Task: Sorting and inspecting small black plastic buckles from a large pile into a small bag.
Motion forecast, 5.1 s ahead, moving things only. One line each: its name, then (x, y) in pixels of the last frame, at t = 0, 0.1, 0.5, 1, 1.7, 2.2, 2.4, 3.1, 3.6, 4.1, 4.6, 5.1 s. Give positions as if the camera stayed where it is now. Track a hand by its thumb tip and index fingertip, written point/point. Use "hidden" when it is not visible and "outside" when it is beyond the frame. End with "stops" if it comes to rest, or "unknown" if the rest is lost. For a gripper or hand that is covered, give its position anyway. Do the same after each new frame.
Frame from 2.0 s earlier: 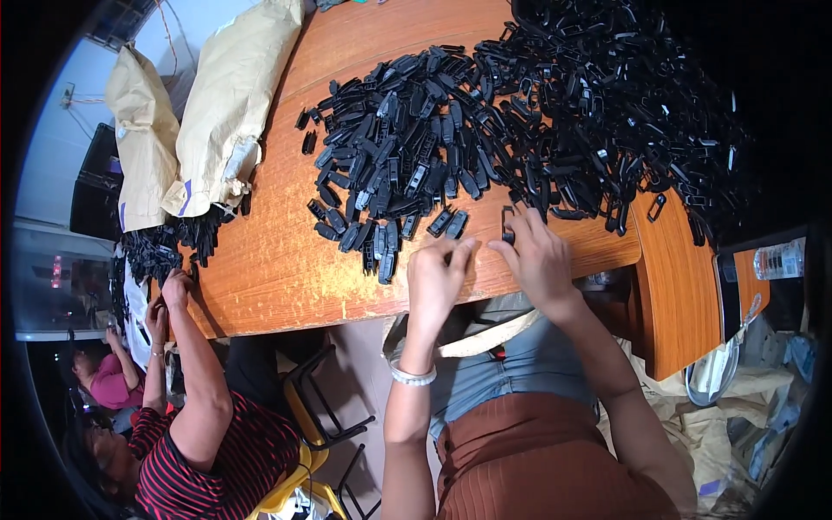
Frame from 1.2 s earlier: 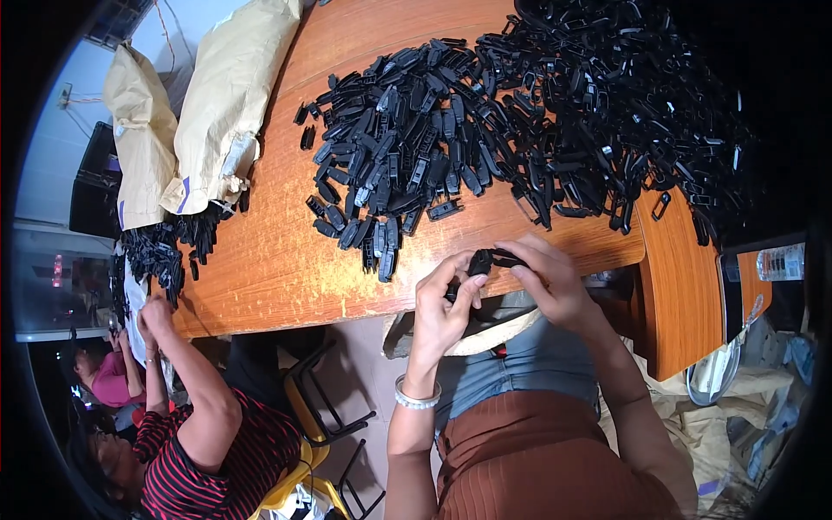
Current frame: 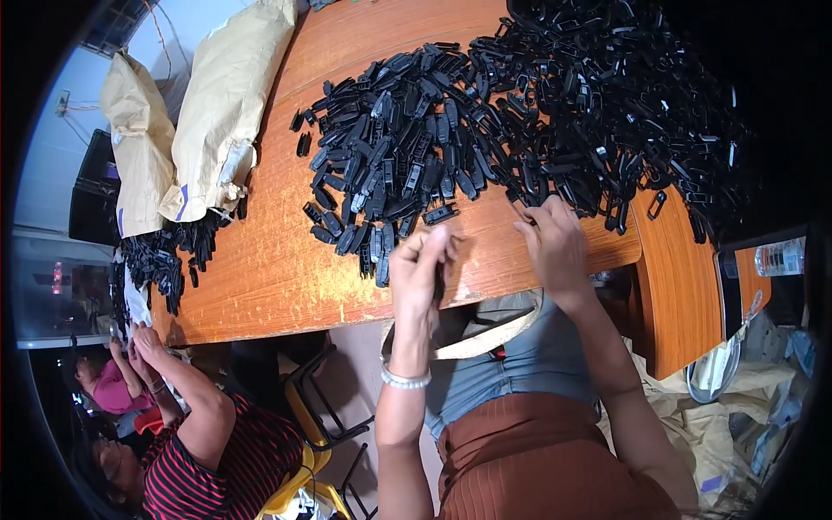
black buckle body: (439, 214) (443, 212) (476, 259) (483, 287) (498, 280) hidden hidden hidden hidden hidden hidden hidden
black buckle loop: (523, 212) (513, 209) (532, 249) (513, 284) hidden hidden hidden hidden hidden hidden hidden hidden
black buckle body: (382, 272) (382, 272) (382, 272) (382, 272) (382, 272) (382, 272) (382, 272) (457, 281) (475, 304) (483, 304) (499, 297) hidden
black buckle loop: hidden hidden (536, 211) (536, 211) (536, 211) (536, 211) (534, 209) (516, 254) hidden hidden hidden hidden
left hand: (440, 227)/(445, 251) (447, 218)/(436, 223) (479, 269)/(476, 252) (490, 300)/(485, 276) (491, 289)/(491, 267) (496, 321)/(492, 301) (472, 311)/(472, 296) (473, 299)/(462, 272) (480, 313)/(478, 297) (483, 311)/(484, 298) (479, 302)/(483, 280) (484, 324)/(469, 320)
right hand: (525, 223)/(527, 215) (525, 224)/(527, 215) (518, 262)/(517, 241) (521, 294)/(504, 269) (514, 298)/(503, 264) (541, 263)/(536, 253) (543, 220)/(549, 210) (516, 262)/(509, 240) (496, 318)/(484, 283) (501, 324)/(489, 293) (519, 306)/(506, 285) (532, 340)/(526, 330)

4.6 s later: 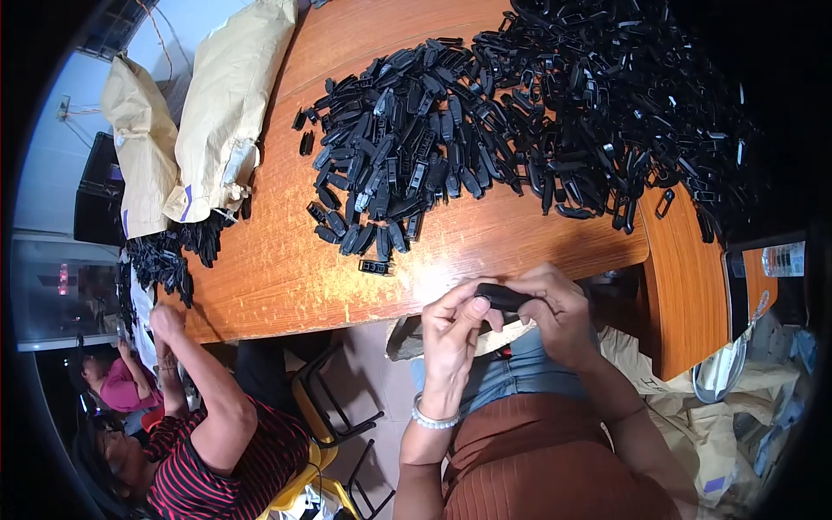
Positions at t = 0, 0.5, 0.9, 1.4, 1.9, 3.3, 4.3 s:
woven beige bag: (489, 338) (494, 330) (484, 353) (481, 361) stops
black buckle body: (374, 266) (374, 266) (374, 266) (374, 266) (403, 270) (484, 313) hidden
black buckle loop: (575, 212) (575, 212) (575, 212) (568, 207) (503, 235) hidden hidden
left hand: (483, 302)/(488, 280) (489, 323)/(474, 318) (494, 390)/(478, 383) (472, 347)/(470, 331) (401, 278)/(395, 257) (480, 316)/(487, 296) (464, 251)/(427, 205)
right hand: (524, 306)/(511, 285) (537, 338)/(531, 328) (546, 392)/(543, 386) (574, 214)/(576, 199) (504, 251)/(508, 237) (504, 323)/(498, 303) (528, 226)/(531, 220)

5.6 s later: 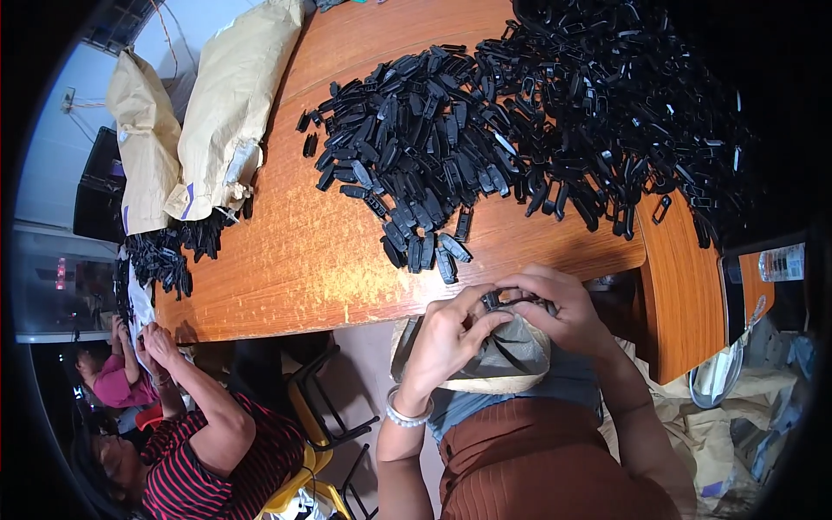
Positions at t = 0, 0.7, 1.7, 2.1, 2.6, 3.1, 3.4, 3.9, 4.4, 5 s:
black buckle body: (446, 266) (446, 266) (451, 283) (474, 315) (488, 311) hidden hidden hidden hidden hidden
black buckle loop: (537, 200) (537, 200) (522, 253) (495, 312) hidden hidden hidden hidden hidden hidden
black buckle body: (455, 247) (455, 247) (455, 247) (455, 247) (455, 247) (455, 247) (463, 260) (468, 291) (475, 297) (478, 303)
black buckle loop: hidden hidden (535, 200) (535, 200) (535, 200) (534, 206) (521, 231) (502, 272) (502, 290) hidden
left hand: (501, 316)/(495, 291) (490, 310)/(492, 287) (458, 294)/(442, 277) (481, 325)/(478, 305) (480, 322)/(479, 299) (472, 288)/(470, 265) (463, 268)/(463, 246) (460, 287)/(456, 279) (483, 308)/(474, 276) (488, 313)/(482, 291)
right hand: (519, 308)/(502, 282) (528, 305)/(516, 273) (527, 267)/(532, 242) (511, 318)/(490, 294) (503, 325)/(492, 295) (542, 223)/(536, 209) (534, 228)/(531, 216) (506, 282)/(492, 251) (507, 295)/(489, 267) (499, 316)/(488, 288)

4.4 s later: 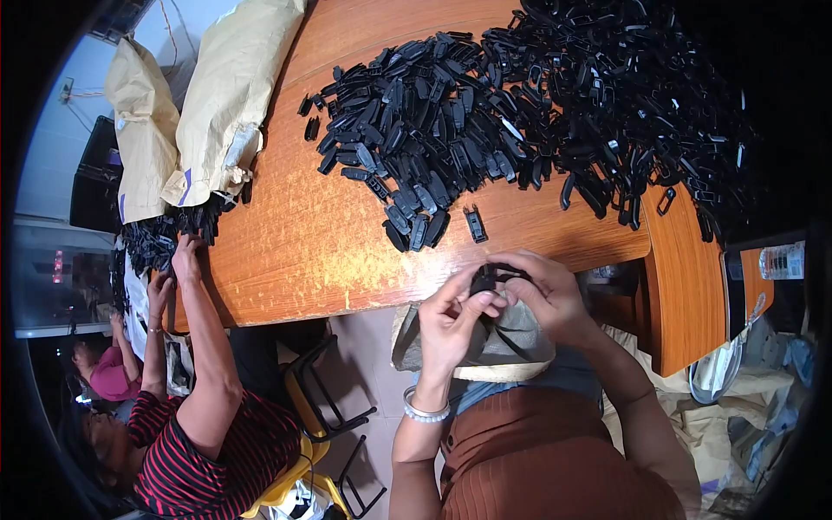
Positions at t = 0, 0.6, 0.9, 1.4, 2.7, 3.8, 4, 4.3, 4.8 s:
black buckle body: (476, 224) (476, 224) (476, 224) (476, 224) (494, 277) (502, 296) (504, 297) hidden hidden
black buckle body: hidden hidden hidden hidden (437, 227) (437, 227) (437, 227) (441, 225) (477, 259)
black buckle loop: hidden hidden hidden hidden (544, 225) (544, 225) (544, 225) (546, 226) (514, 247)
left hand: (488, 294)/(478, 261) (493, 299)/(487, 277) (486, 299)/(488, 275) (444, 229)/(459, 247) (496, 291)/(493, 266) (479, 298)/(490, 284) (488, 304)/(495, 288) (450, 239)/(435, 225) (467, 269)/(475, 247)
right hand: (513, 280)/(495, 252) (504, 302)/(494, 274) (511, 300)/(502, 279) (573, 173)/(574, 158) (521, 289)/(503, 260) (520, 307)/(508, 290) (526, 304)/(511, 298) (546, 238)/(550, 231) (522, 261)/(511, 233)

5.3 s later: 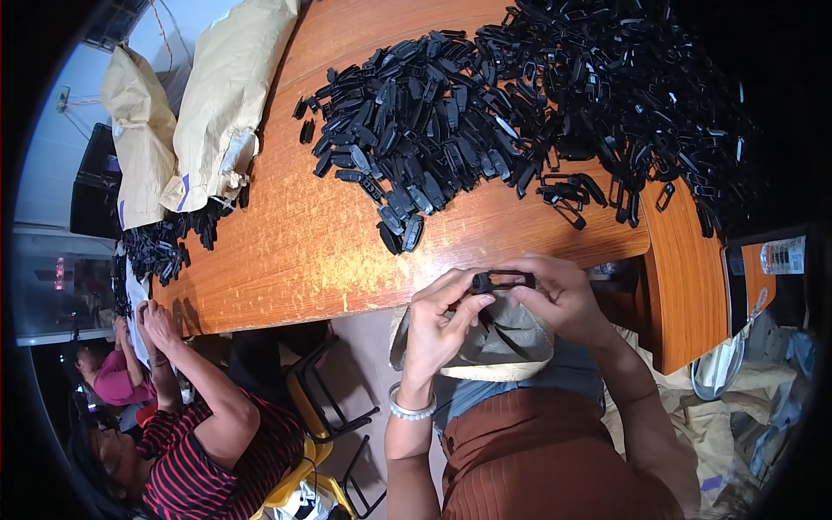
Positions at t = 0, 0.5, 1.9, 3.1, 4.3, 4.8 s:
black buckle body: (412, 233) (412, 233) (474, 265) hidden hidden hidden
black buckle loop: (569, 213) (569, 213) (511, 263) hidden hidden hidden
black buckle body: (389, 238) (389, 238) (389, 238) (389, 238) (482, 296) (484, 297)
black buckle loop: hidden hidden (552, 203) (552, 203) (515, 290) (504, 290)
left hand: (487, 297)/(488, 272) (489, 288)/(492, 273) (478, 278)/(466, 252) (496, 320)/(493, 298) (497, 299)/(485, 279) (491, 309)/(485, 292)
right hand: (521, 292)/(501, 264) (516, 299)/(502, 268) (518, 275)/(504, 248) (546, 261)/(542, 250) (516, 300)/(498, 274) (515, 298)/(495, 268)

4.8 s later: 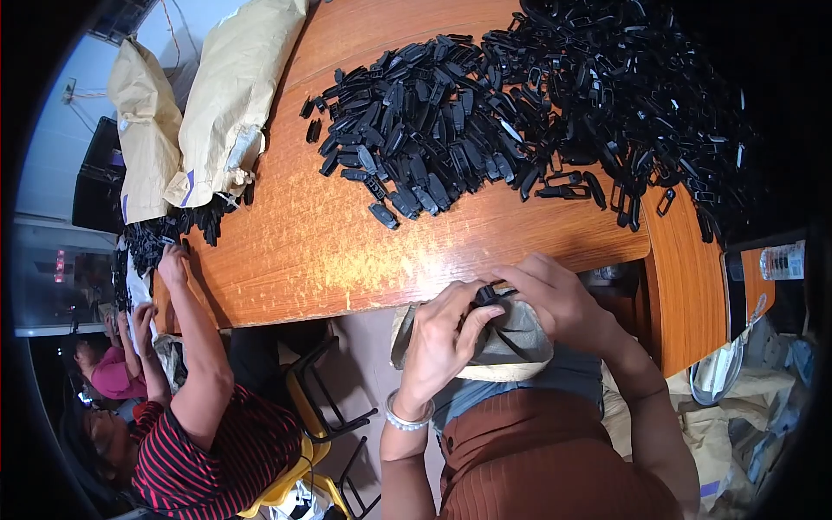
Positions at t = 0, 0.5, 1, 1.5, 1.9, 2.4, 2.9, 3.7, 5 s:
black buckle body: (486, 296) (492, 285) (415, 270) hidden hidden hidden hidden hidden hidden
black buckle body: (383, 216) (383, 216) (383, 216) (371, 215) (481, 265) (498, 263) (512, 285) hidden hidden
black buckle loop: hidden hidden (562, 192) (553, 191) (533, 239) (516, 263) hidden hidden hidden
black buckle body: hidden hidden hidden hidden hidden (405, 202) (405, 202) (398, 218) (482, 277)
black buckle loop: hidden hidden hidden hidden (546, 188) (546, 188) (546, 188) (540, 212) (500, 276)
left hand: (493, 309)/(487, 292) (498, 296)/(487, 268) (387, 247)/(419, 254) (383, 218)/(377, 225) (487, 282)/(483, 257) (504, 276)/(501, 256) (497, 292)/(505, 273) (413, 216)/(397, 209) (492, 286)/(487, 264)
right hand: (517, 298)/(497, 269) (523, 293)/(509, 264) (554, 239)/(555, 227) (563, 201)/(564, 188) (543, 255)/(532, 228) (524, 281)/(515, 252) (528, 306)/(524, 282) (545, 211)/(555, 200) (511, 291)/(496, 264)

